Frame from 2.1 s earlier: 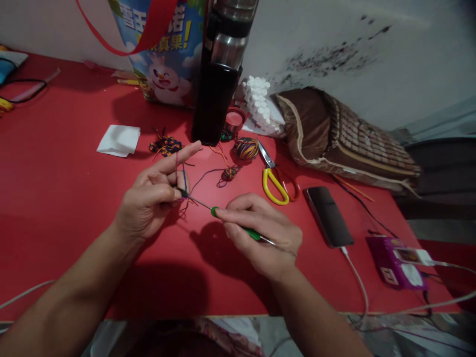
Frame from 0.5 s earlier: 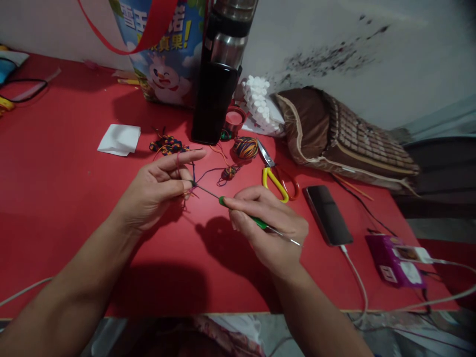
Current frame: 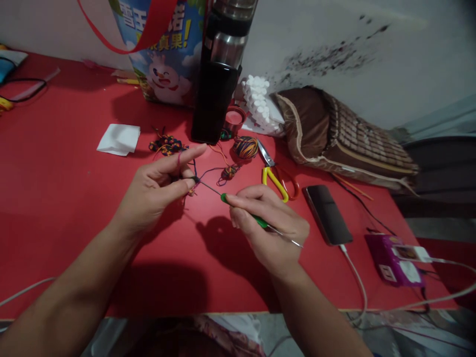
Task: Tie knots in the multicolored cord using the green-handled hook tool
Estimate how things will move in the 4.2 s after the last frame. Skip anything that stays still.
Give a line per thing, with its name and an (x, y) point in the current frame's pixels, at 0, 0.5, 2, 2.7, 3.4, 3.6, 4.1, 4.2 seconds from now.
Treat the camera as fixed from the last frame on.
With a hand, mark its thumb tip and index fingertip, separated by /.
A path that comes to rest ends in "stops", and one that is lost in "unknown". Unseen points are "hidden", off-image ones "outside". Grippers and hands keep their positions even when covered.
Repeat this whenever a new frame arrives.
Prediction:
green-handled crochet hook: (246, 212) (259, 208) (253, 206) stops
left hand: (199, 182)/(203, 148) (196, 176)/(197, 143) (197, 177)/(199, 151) (199, 179)/(204, 157) (201, 179)/(208, 165) (201, 180)/(208, 165) (204, 181)/(211, 168) (203, 181)/(211, 168)
right hand: (232, 207)/(223, 197) (242, 201)/(236, 190) (237, 200)/(234, 189) (237, 198)/(235, 189) (240, 198)/(238, 189) stops

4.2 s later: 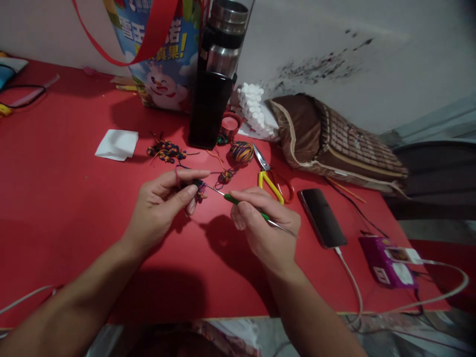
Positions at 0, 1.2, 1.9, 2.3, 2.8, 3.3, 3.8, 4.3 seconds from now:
green-handled crochet hook: (248, 207) (245, 206) (243, 206) (236, 196) (231, 200) (226, 203) (222, 212) (226, 200)
multicolored knotted cord: (199, 186) (198, 189) (200, 190) (201, 190) (203, 197) (201, 202) (192, 209) (202, 192)
left hand: (200, 186)/(208, 173) (198, 187)/(206, 164) (201, 190)/(209, 165) (198, 184)/(203, 170) (201, 187)/(207, 185) (203, 182)/(204, 187) (204, 178)/(200, 191) (194, 176)/(201, 178)
right hand: (238, 202)/(233, 193) (237, 201)/(229, 193) (236, 200)/(230, 193) (239, 190)/(230, 184) (232, 194)/(224, 188) (228, 197)/(219, 192) (226, 206)/(215, 201) (233, 199)/(219, 187)

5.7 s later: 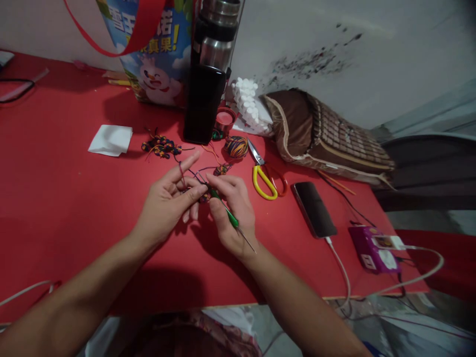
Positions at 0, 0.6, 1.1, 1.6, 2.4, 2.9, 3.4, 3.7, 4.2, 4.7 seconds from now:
green-handled crochet hook: (224, 207) (216, 203) (199, 188) (191, 184) (223, 209) (223, 206) (226, 202) (226, 200) (233, 200) (222, 203)
multicolored knotted cord: (207, 191) (196, 192) (182, 182) (174, 178) (204, 192) (202, 193) (204, 187) (204, 187) (208, 197) (204, 190)
left hand: (209, 185)/(199, 152) (204, 181)/(201, 158) (187, 168)/(186, 149) (179, 163)/(180, 148) (209, 188)/(208, 162) (206, 186)/(204, 156) (208, 186)/(204, 153) (207, 186)/(202, 152) (212, 194)/(211, 157) (207, 188)/(201, 151)
right hand: (212, 201)/(204, 174) (199, 207)/(210, 159) (186, 205)/(197, 212) (197, 243)/(205, 249) (211, 206)/(206, 187) (210, 209)/(206, 191) (220, 202)/(213, 187) (223, 199)/(217, 184) (229, 194)/(220, 190) (216, 205)/(212, 188)

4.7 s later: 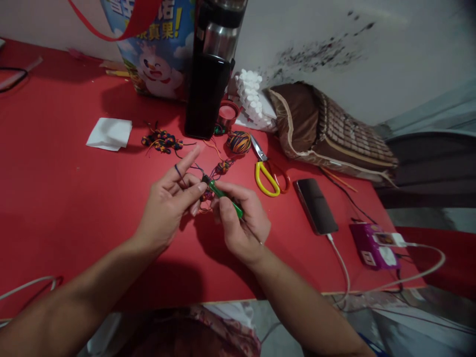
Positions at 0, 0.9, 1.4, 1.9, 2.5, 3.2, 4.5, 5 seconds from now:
green-handled crochet hook: (225, 199) (228, 198) (229, 198) (233, 196) (233, 198) (226, 197) (228, 209) (228, 209)
multicolored knotted cord: (207, 186) (204, 186) (200, 181) (195, 177) (193, 178) (201, 188) (190, 179) (188, 179)
left hand: (211, 184)/(203, 146) (210, 183)/(206, 151) (205, 180)/(197, 146) (200, 178)/(192, 143) (199, 178)/(191, 137) (210, 188)/(203, 138) (193, 176)/(181, 125) (189, 176)/(175, 124)
right hand: (220, 201)/(215, 184) (224, 198)/(215, 182) (226, 199)/(218, 184) (229, 198)/(220, 184) (229, 201)/(220, 185) (218, 198)/(210, 185) (219, 213)/(209, 196) (218, 213)/(210, 196)

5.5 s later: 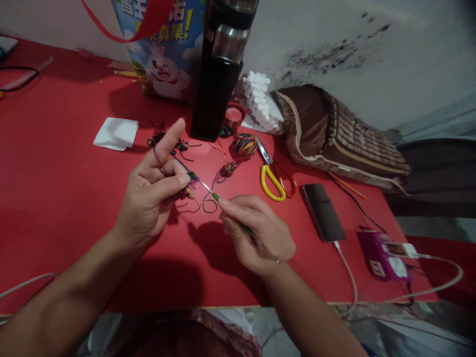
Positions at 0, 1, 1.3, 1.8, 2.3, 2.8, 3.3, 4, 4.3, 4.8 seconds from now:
green-handled crochet hook: (234, 215) (232, 219) (234, 218) (232, 220) (240, 215) (236, 215) (243, 215) (249, 213) stops
left hand: (194, 176)/(183, 127) (189, 174)/(195, 137) (196, 175)/(199, 138) (190, 178)/(202, 151) (194, 174)/(196, 137) (194, 175)/(194, 142) (199, 179)/(200, 153) (206, 182)/(203, 155) (200, 178)/(201, 151) (200, 181)/(208, 147)
right hand: (224, 217)/(213, 204) (223, 222)/(211, 209) (226, 220)/(214, 207) (226, 224)/(211, 213) (230, 215)/(222, 201) (226, 214)/(216, 201) (231, 213)/(222, 204) (233, 209)/(224, 204) stops

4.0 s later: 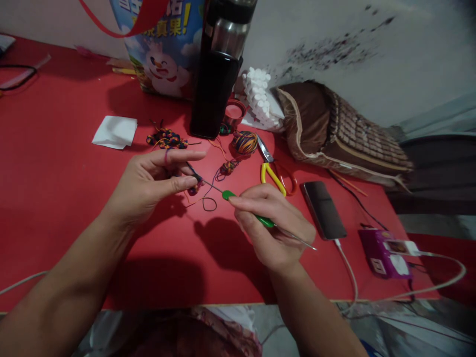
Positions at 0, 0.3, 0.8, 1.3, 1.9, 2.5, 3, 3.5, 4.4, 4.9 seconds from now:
green-handled crochet hook: (248, 210) (246, 210) (249, 210) (245, 212) (247, 211) (240, 208) (255, 200) (248, 212) (241, 192) (246, 192)
multicolored knotted cord: (196, 181) (194, 181) (194, 178) (192, 183) (193, 182) (190, 195) (197, 187) (194, 203) (198, 202) (196, 191)
left hand: (205, 180)/(202, 153) (199, 175)/(201, 149) (200, 179)/(207, 144) (197, 182)/(200, 151) (199, 181)/(206, 160) (188, 195)/(224, 188) (203, 189)/(217, 161) (200, 204)/(220, 186) (206, 199)/(227, 172) (207, 193)/(212, 155)
right hand: (233, 207)/(224, 202) (233, 207)/(223, 202) (235, 208)/(225, 203) (233, 210)/(221, 205) (234, 210)/(224, 205) (228, 207)/(218, 204) (249, 196)/(240, 191) (237, 210)/(226, 209) (239, 183)/(229, 188) (253, 187)/(239, 186)

